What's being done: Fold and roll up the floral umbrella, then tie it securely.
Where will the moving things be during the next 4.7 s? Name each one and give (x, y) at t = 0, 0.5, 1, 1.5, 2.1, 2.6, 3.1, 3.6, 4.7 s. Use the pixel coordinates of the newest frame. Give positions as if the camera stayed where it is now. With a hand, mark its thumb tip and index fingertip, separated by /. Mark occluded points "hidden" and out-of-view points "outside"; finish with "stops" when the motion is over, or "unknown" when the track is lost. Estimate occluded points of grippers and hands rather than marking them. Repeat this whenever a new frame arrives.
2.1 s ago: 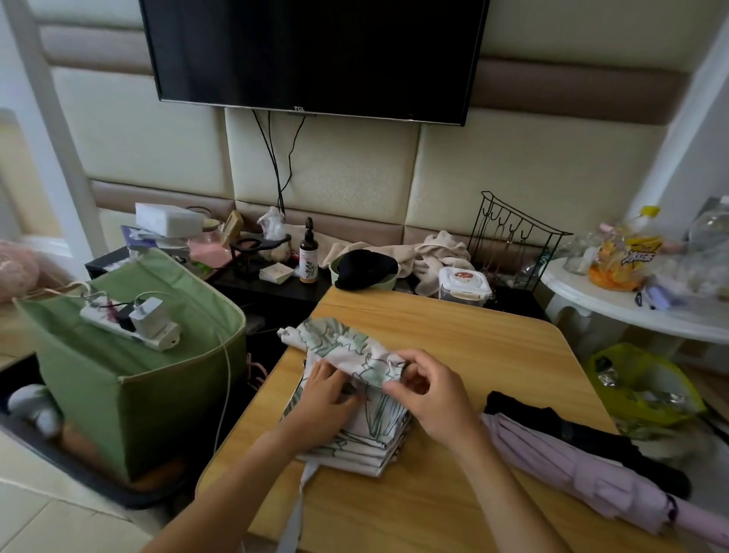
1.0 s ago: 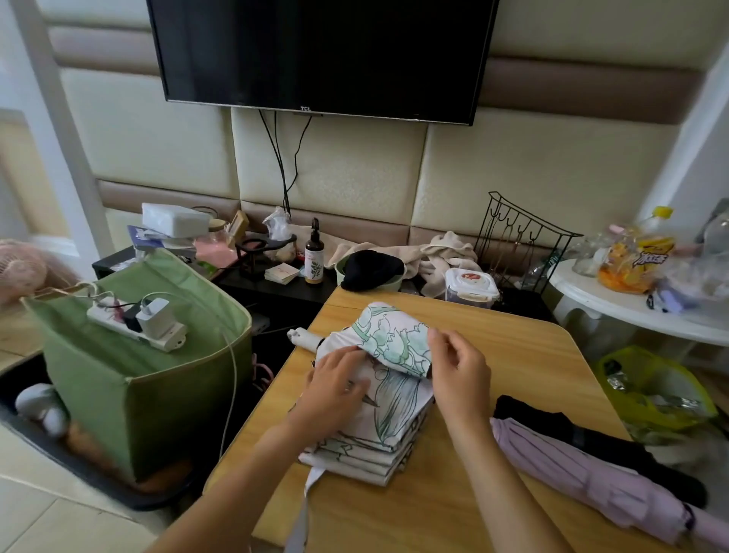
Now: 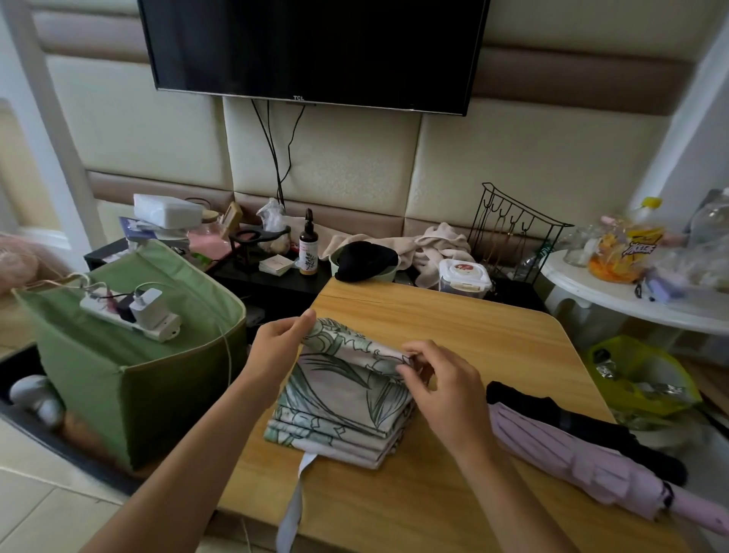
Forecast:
white and green floral umbrella: (344, 388) (340, 388) (348, 395) (345, 396) (350, 396) (369, 385) (378, 380) (385, 369) (371, 391)
left hand: (314, 310)/(321, 320) (297, 337)/(276, 365) (357, 356)/(361, 328) (358, 397)/(346, 361) (344, 407)/(333, 366) (346, 386)/(338, 355) (298, 373)/(297, 370) (321, 393)/(319, 406) (317, 416)/(313, 425)
right hand: (400, 368)/(403, 356) (386, 391)/(383, 382) (374, 412)/(375, 416) (371, 359)/(372, 346) (350, 401)/(384, 381) (376, 380)/(395, 380) (388, 374)/(387, 390) (412, 347)/(387, 370) (383, 389)/(406, 371)

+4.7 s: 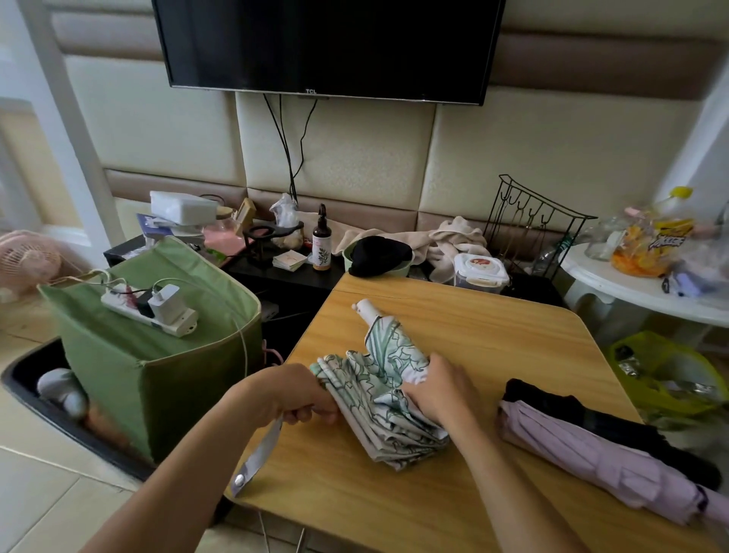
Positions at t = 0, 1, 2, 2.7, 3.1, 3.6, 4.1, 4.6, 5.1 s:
white and green floral umbrella: (387, 388) (365, 437) (370, 421) (390, 418) (381, 425) (372, 445) (370, 422) (370, 410) (374, 413)
left hand: (334, 412)/(330, 421) (362, 430)/(362, 398) (359, 409)/(353, 400) (395, 427)/(367, 388) (382, 423)/(378, 408) (375, 443)/(372, 435) (377, 416)/(370, 384) (359, 391)/(373, 360) (375, 394)/(380, 362)
right hand: (400, 386)/(423, 367) (371, 430)/(368, 399) (393, 388)/(403, 370) (410, 352)/(413, 380) (412, 367)/(408, 377) (376, 446)/(381, 417) (383, 408)/(386, 385) (383, 399)/(392, 364) (390, 397)/(398, 386)

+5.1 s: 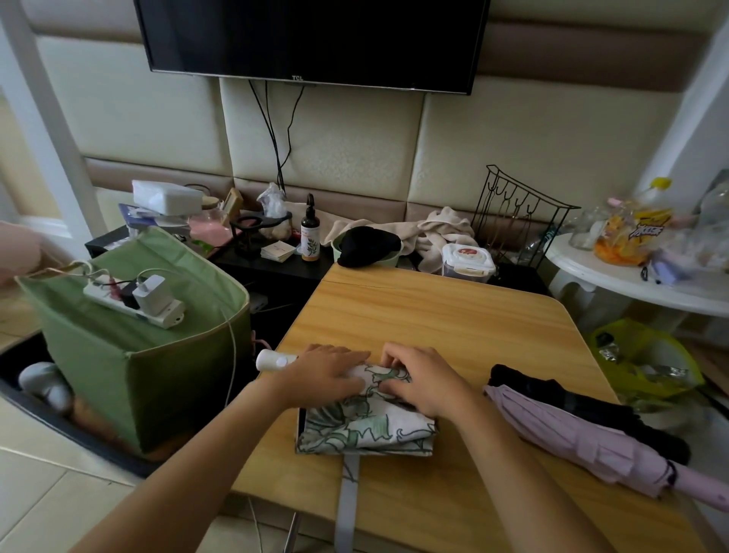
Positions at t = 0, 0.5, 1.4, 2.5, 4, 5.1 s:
white and green floral umbrella: (362, 399) (360, 410) (357, 375) (352, 383) (362, 373) (356, 352)
left hand: (363, 381)/(368, 350) (353, 410)/(364, 368) (340, 366)/(357, 337) (349, 381)/(343, 359) (351, 388)/(349, 365) (366, 389)/(365, 378)
right hand: (378, 384)/(385, 373) (365, 407)/(380, 374) (376, 377)/(381, 348) (379, 373)/(370, 347) (399, 369)/(395, 364) (381, 340)/(393, 374)

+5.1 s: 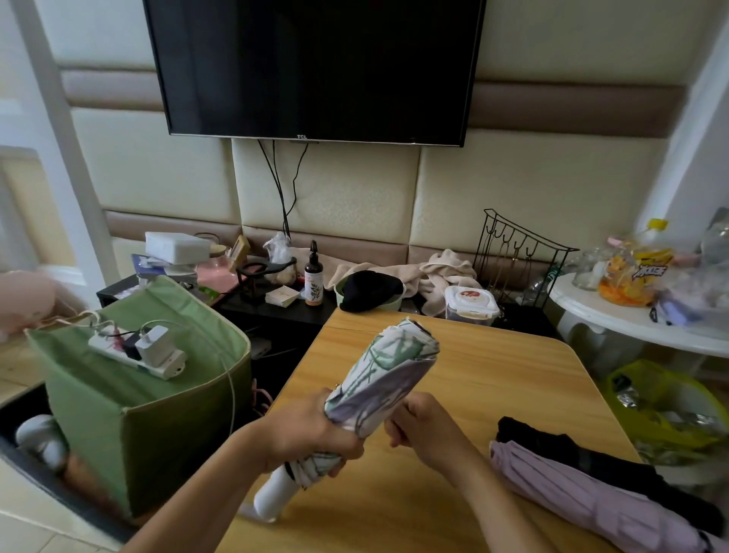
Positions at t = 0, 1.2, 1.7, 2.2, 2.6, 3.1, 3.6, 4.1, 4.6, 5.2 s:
white and green floral umbrella: (353, 408) (342, 406) (348, 428) (350, 423) (351, 424) (350, 426) (354, 431) (357, 430) (358, 433) (364, 399)
left hand: (362, 450)/(362, 437) (337, 407)/(336, 394) (357, 443)/(344, 421) (354, 423)/(352, 392) (356, 429)/(353, 398) (354, 425)/(349, 403) (373, 437)/(358, 393) (374, 433)/(358, 391) (365, 435)/(358, 393) (373, 405)/(362, 407)
right hand: (380, 393)/(392, 432) (372, 405)/(365, 431) (374, 419)/(364, 450) (375, 416)/(372, 447) (375, 419)/(371, 452) (373, 416)/(367, 446) (370, 411)/(374, 452) (383, 431)/(377, 455) (386, 424)/(382, 451) (379, 386)/(386, 421)

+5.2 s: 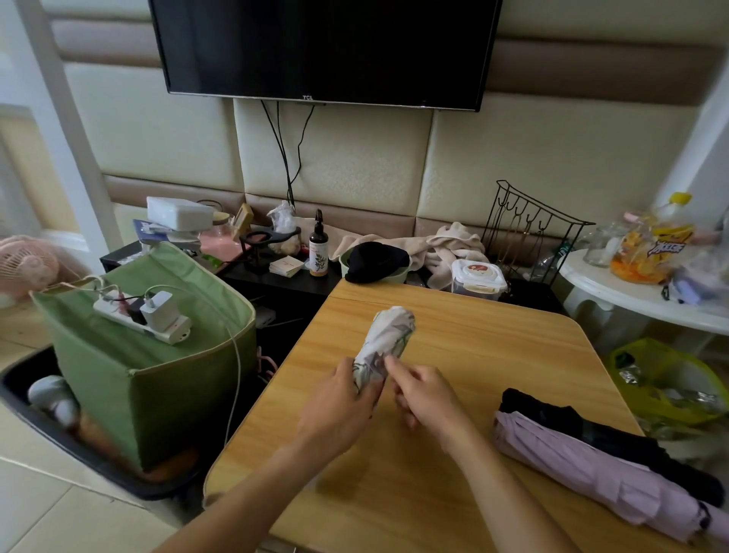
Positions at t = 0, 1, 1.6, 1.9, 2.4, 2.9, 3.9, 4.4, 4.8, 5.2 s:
white and green floral umbrella: (370, 367) (374, 411) (366, 417) (370, 411) (372, 405) (364, 414) (360, 413) (367, 420) (386, 394) (385, 387)
left hand: (378, 373)/(367, 375) (353, 315)/(355, 327) (352, 322)/(352, 325) (349, 323)/(340, 336) (341, 318)/(337, 324) (332, 324)/(328, 328) (328, 321)/(326, 322) (327, 325)/(325, 330) (346, 311)/(363, 328) (409, 372)/(410, 373)
right hand: (385, 354)/(392, 389) (356, 397)/(354, 426) (366, 391)/(327, 439) (342, 441)/(352, 435) (353, 435)/(376, 414) (367, 382)/(355, 396) (361, 368)/(345, 392) (349, 368)/(339, 408) (353, 382)/(366, 382) (368, 411)/(403, 327)

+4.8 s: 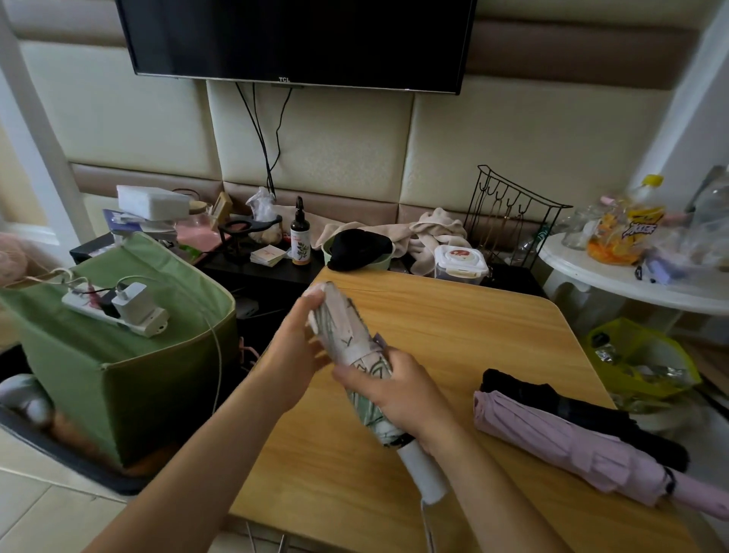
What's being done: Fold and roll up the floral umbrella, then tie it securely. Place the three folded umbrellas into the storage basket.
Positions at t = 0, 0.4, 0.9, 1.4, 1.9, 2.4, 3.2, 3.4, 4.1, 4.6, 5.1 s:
white and green floral umbrella: (367, 379) (365, 371) (353, 354) (350, 395) (330, 368) (377, 393) (590, 518) (581, 496) (510, 443) (567, 455) outside
lilac folded umbrella: (592, 454) (592, 454) (592, 454) (592, 454) (592, 454) (592, 454) (592, 454) (568, 439) (554, 457) (620, 472) outside
black folded umbrella: (584, 414) (584, 414) (584, 414) (584, 414) (584, 414) (584, 414) (584, 414) (571, 408) (604, 473) (671, 509) outside
left hand: (325, 296)/(344, 314) (389, 355)/(390, 357) (376, 339)/(376, 332) (308, 280)/(301, 295) (290, 305)/(288, 315) (325, 331)/(330, 341) (567, 539)/(556, 456) (560, 509)/(561, 456) (526, 403)/(510, 430) (620, 417)/(600, 430) outside
right hand: (332, 367)/(346, 367) (349, 395)/(383, 311) (336, 377)/(373, 306) (324, 407)/(325, 403) (313, 383)/(330, 330) (384, 431)/(390, 395) (585, 467)/(588, 437) (559, 410)/(554, 383) (542, 402)/(568, 430) (616, 409)/(625, 439) outside

